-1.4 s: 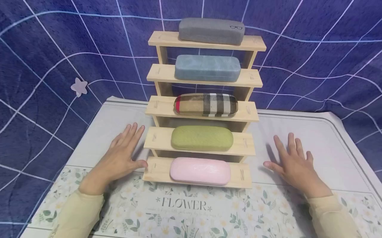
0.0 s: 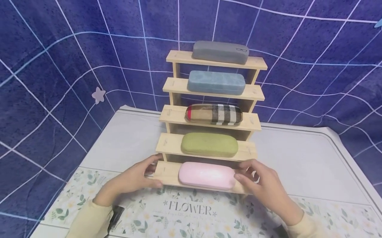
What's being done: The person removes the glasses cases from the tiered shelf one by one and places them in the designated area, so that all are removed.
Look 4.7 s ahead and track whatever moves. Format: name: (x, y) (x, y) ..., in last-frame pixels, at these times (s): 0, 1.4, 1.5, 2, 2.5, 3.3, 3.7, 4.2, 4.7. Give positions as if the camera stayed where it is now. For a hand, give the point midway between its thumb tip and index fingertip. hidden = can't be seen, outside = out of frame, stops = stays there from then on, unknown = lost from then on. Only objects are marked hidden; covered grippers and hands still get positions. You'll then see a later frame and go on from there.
pink glasses case: (207, 176) (222, 177) (227, 178) (245, 179) (260, 185) (293, 191) (294, 197) (292, 197) (298, 221)
right hand: (234, 171) (236, 178) (242, 178) (260, 177) (277, 183) (306, 184) (308, 191) (307, 192) (304, 182)

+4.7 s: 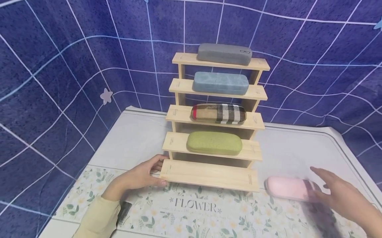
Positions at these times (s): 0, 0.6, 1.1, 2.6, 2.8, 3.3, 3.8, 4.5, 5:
olive green glasses case: (214, 143) (214, 143) (215, 143) (257, 146) (262, 147) (283, 152) (295, 163) (292, 168) (291, 170)
right hand: (307, 180) (259, 154) (226, 150) (268, 147) (273, 149) (290, 157) (301, 166) (299, 169) (297, 169)

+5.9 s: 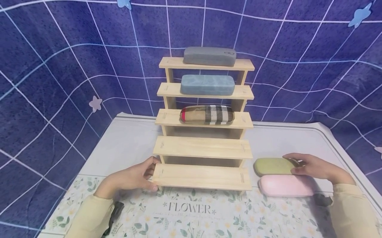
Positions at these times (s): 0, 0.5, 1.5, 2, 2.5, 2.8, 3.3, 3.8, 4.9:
plaid glasses case: (207, 115) (207, 115) (208, 116) (214, 115) (217, 115) (221, 114) (236, 114) (249, 115) (273, 118)
right hand: (283, 164) (274, 138) (218, 115) (223, 115) (225, 114) (230, 114) (243, 114) (257, 115) (281, 120)

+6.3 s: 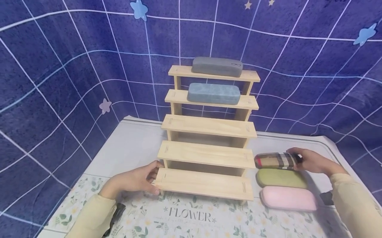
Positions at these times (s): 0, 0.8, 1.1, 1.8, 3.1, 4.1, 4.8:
blue glasses case: (214, 93) (214, 93) (214, 93) (214, 93) (217, 95) (241, 96) (259, 98)
right hand: (286, 161) (274, 159) (275, 143) (238, 92) (226, 94) (250, 96) (268, 97)

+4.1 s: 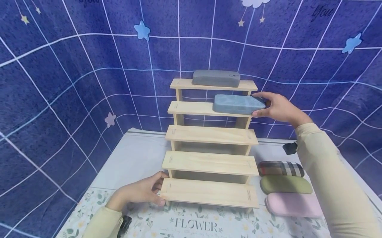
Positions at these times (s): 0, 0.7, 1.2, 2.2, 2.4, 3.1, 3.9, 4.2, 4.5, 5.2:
blue glasses case: (239, 104) (257, 105) (270, 105) (282, 142) (278, 151) (275, 154) stops
right hand: (248, 104) (266, 104) (279, 104) (290, 141) (285, 148) (284, 152) (276, 151) (272, 127) (258, 90) (217, 77)

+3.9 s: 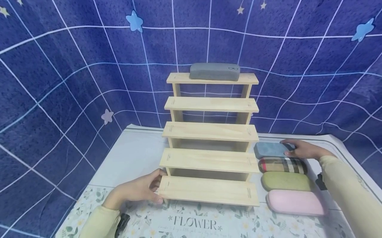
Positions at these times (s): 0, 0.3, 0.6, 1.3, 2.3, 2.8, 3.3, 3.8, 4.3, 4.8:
gray glasses case: (214, 71) (214, 71) (214, 71) (215, 72) (227, 72) (237, 72) (246, 73) (256, 73) (267, 74) (286, 81)
right hand: (278, 147) (274, 123) (258, 84) (215, 71) (231, 70) (242, 70) (252, 71) (261, 71) (274, 73) (291, 82)

